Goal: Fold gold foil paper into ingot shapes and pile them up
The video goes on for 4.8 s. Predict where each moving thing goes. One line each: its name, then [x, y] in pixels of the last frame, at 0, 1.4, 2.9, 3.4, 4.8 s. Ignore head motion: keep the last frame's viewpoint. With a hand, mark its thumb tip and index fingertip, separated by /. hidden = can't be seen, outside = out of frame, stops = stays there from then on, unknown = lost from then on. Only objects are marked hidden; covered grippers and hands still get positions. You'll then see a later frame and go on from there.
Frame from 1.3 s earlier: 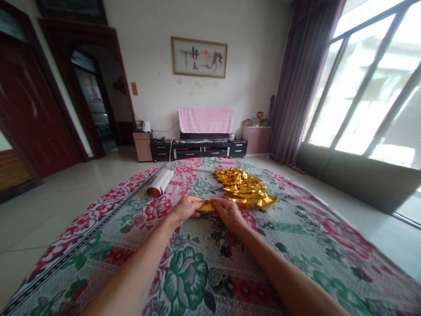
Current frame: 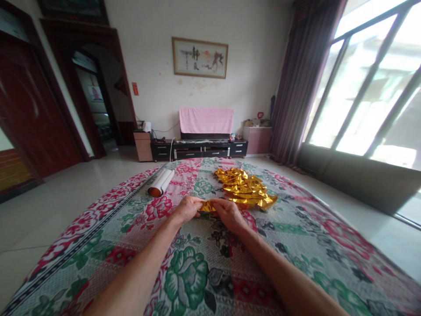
gold foil ingot: [207, 207] [208, 205] [205, 205] [207, 206] [217, 207]
left hand: [204, 205]/[209, 203] [205, 203]/[209, 205] [204, 196]/[207, 196] [198, 208]/[202, 201] [206, 209]/[210, 210]
right hand: [214, 204]/[206, 202] [213, 203]/[207, 204] [214, 200]/[208, 201] [216, 198]/[211, 199] [228, 212]/[222, 210]

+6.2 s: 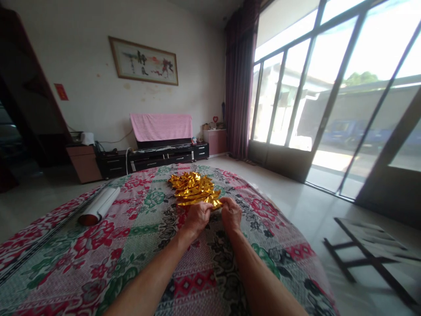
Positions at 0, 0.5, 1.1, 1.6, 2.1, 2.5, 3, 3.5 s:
roll of white-backed gold foil sheets: [99, 205] [99, 205] [99, 205] [99, 205] [102, 200] [101, 203] [104, 204] [125, 202]
left hand: [209, 209]/[216, 207] [209, 210]/[216, 204] [183, 209]/[187, 207] [137, 214]/[144, 212] [96, 207]/[91, 198] [85, 217]/[78, 208] [92, 213]/[89, 208] [106, 207]/[107, 202]
right hand: [227, 203]/[219, 201] [227, 204]/[219, 201] [190, 217]/[183, 218] [146, 220]/[141, 217] [148, 214]/[142, 218] [148, 215]/[142, 219] [148, 216]/[142, 219] [151, 213]/[145, 208]

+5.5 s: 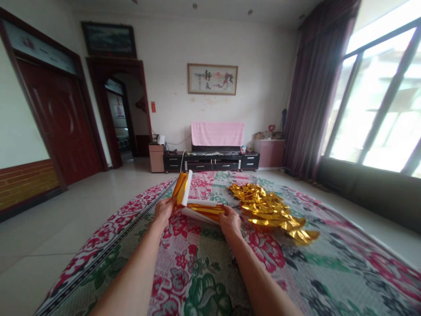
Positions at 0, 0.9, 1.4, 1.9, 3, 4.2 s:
roll of white-backed gold foil sheets: [203, 212] [203, 210] [183, 197] stops
white-backed gold foil sheet: [182, 189] [179, 189] [171, 186] [177, 188] [217, 202] [208, 208]
left hand: [176, 199]/[176, 198] [184, 202]/[181, 200] [173, 195]/[174, 193] [172, 196]/[171, 197] [204, 206]/[206, 207] [206, 204]/[206, 199]
right hand: [223, 214]/[221, 207] [220, 211]/[219, 205] [219, 209]/[217, 206] [218, 210]/[216, 207] [220, 203]/[231, 199] [220, 213]/[214, 203]

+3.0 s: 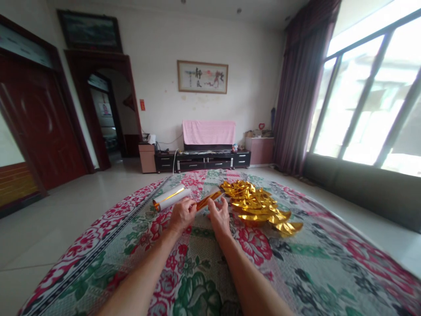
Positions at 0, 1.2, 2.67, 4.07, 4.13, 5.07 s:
white-backed gold foil sheet: [207, 200] [199, 206] [199, 209] [199, 216] [199, 215] [200, 205]
right hand: [210, 201]/[221, 196] [210, 210]/[204, 201] [209, 213]/[206, 211] [209, 219]/[211, 207] [209, 220]/[213, 204] [211, 205]/[213, 196]

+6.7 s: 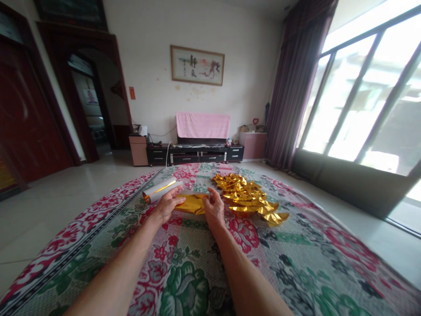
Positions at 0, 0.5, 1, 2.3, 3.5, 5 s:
left hand: [186, 198]/[183, 187] [185, 196]/[187, 193] [184, 197]/[183, 196] [182, 197]/[182, 197] [181, 197]/[183, 197] [189, 212]/[183, 207]
right hand: [205, 197]/[207, 189] [204, 197]/[207, 188] [205, 197]/[207, 190] [207, 196]/[209, 190] [208, 197]/[209, 191] [199, 212]/[201, 211]

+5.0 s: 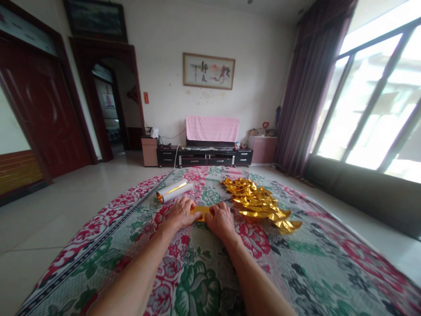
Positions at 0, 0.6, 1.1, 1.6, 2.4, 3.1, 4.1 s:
left hand: [200, 214]/[194, 208] [200, 219]/[194, 209] [194, 219]/[195, 210] [187, 219]/[194, 208] [197, 214]/[194, 211] [194, 220]/[193, 212] [196, 212]/[203, 197]
right hand: [209, 214]/[211, 213] [209, 217]/[211, 213] [214, 218]/[210, 212] [216, 218]/[210, 211] [216, 217]/[210, 212] [218, 219]/[211, 213] [214, 212]/[214, 197]

